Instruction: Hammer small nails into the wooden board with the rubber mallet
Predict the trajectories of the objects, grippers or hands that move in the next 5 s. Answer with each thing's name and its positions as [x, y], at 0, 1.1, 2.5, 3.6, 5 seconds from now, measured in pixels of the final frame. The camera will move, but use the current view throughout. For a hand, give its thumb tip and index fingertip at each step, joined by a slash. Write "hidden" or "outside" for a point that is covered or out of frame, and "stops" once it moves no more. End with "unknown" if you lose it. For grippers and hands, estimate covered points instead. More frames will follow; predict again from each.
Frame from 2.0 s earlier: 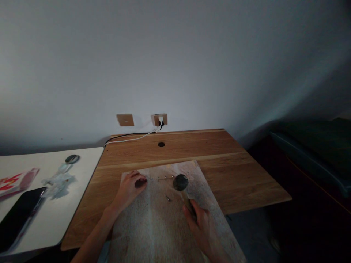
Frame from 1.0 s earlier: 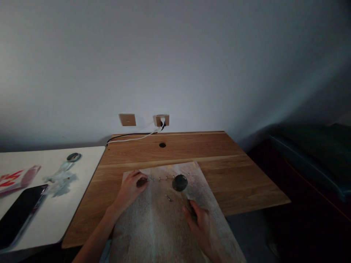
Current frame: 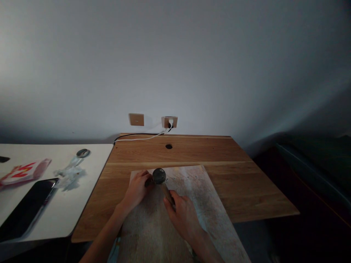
black rubber mallet with pale handle: [166, 192] [194, 202] [195, 202] [159, 193] [159, 198]
left hand: [150, 182]/[153, 182] [175, 202]/[177, 205] [145, 183]/[146, 182] [144, 184]/[147, 183] [143, 185]/[145, 184]
right hand: [167, 199]/[166, 201] [193, 208]/[191, 210] [193, 208]/[191, 209] [159, 202]/[159, 204] [159, 206]/[159, 208]

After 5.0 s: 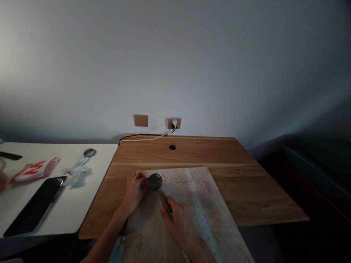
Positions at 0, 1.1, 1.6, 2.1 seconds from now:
black rubber mallet with pale handle: [162, 198] [185, 218] stops
pale square wooden board: [179, 220] [179, 220] [204, 216] [240, 202]
left hand: [147, 185]/[149, 184] [152, 180]/[149, 171] [176, 177]/[170, 171] [210, 168]/[204, 163]
right hand: [163, 205]/[162, 208] [205, 234]/[200, 223] [254, 235]/[247, 218] [285, 217]/[279, 208]

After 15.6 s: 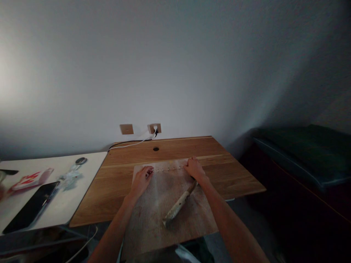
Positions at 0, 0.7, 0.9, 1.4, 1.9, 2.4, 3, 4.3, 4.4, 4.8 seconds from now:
small metal nail: [185, 167] [181, 173] [181, 173] [181, 173] [181, 173] [181, 173] hidden hidden hidden hidden
left hand: [151, 173]/[154, 170] [152, 172]/[154, 170] [152, 171]/[154, 170] [152, 171]/[153, 172] [156, 172]/[157, 172] [155, 172]/[156, 171] [156, 171]/[159, 170] [159, 172]/[159, 172] [159, 174]/[161, 174] [160, 172]/[162, 167]
right hand: [186, 165]/[187, 165] [180, 165]/[181, 166] [180, 167]/[181, 166] [180, 167]/[180, 166] [181, 166]/[180, 165] [178, 167]/[177, 168] [173, 165]/[176, 166] [167, 167]/[170, 168] [168, 167]/[168, 168] [170, 166]/[168, 165]

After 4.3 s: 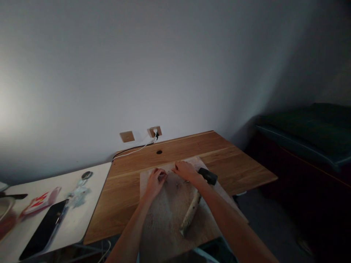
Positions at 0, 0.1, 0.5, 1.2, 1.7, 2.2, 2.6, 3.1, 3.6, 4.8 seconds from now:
left hand: [165, 175]/[166, 175] [166, 177]/[167, 177] [167, 175]/[167, 170] [161, 171]/[166, 171] [164, 178]/[164, 174] [169, 183]/[170, 179] [168, 194]/[173, 183] [169, 193]/[176, 183] [169, 196]/[174, 190] [153, 216]/[157, 209]
right hand: [173, 169]/[175, 169] [173, 169]/[174, 169] [175, 168]/[173, 167] [169, 171]/[167, 171] [183, 178]/[180, 173] [186, 173]/[183, 171] [188, 183]/[182, 177] [181, 187]/[175, 181] [178, 187]/[171, 185] [211, 197]/[196, 193]

